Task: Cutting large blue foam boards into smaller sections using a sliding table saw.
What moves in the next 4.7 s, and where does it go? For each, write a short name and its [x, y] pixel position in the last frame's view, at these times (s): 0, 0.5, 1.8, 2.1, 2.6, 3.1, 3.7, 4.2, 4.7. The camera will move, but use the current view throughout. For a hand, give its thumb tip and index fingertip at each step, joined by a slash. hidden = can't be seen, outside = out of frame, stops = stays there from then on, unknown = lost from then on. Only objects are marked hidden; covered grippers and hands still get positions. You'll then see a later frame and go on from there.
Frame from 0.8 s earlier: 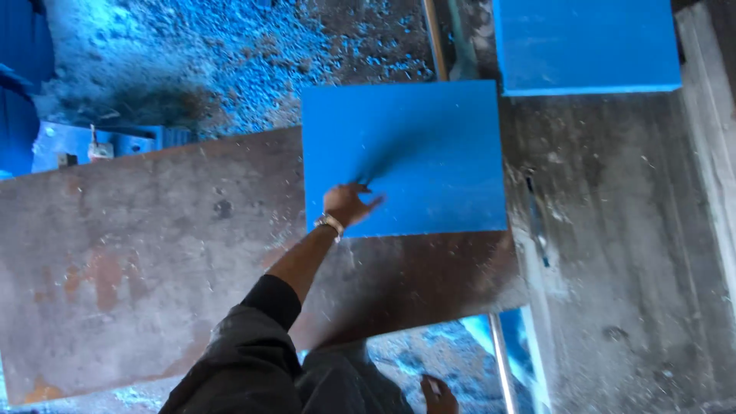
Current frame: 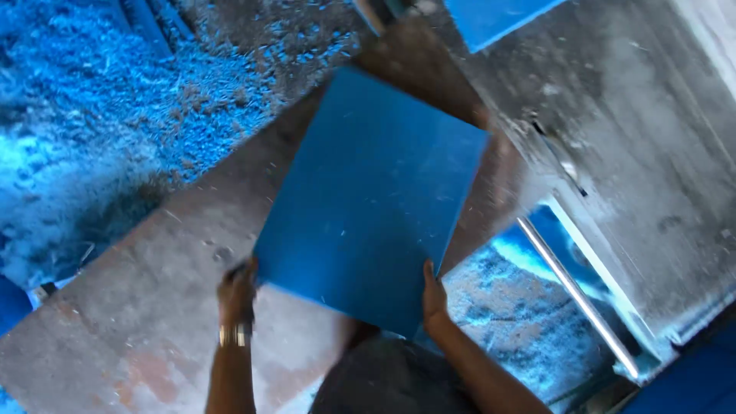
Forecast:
blue foam board: [370, 201] [349, 231] [656, 315] [693, 292] [717, 260] [722, 213] [717, 201] [707, 202] [707, 202]
left hand: [252, 263]/[254, 266] [252, 256]/[269, 277] [592, 308]/[551, 304] [628, 294]/[597, 296] [600, 268]/[584, 271] [428, 280]/[421, 286] [452, 292]/[440, 295] [443, 287]/[433, 291] [424, 208]/[420, 202]
right hand: [432, 261]/[424, 265] [435, 258]/[435, 277] [691, 396]/[661, 387] outside/[695, 397] [677, 329]/[652, 313] [680, 276]/[667, 269] [665, 258]/[651, 254] outside [482, 264]/[484, 259]

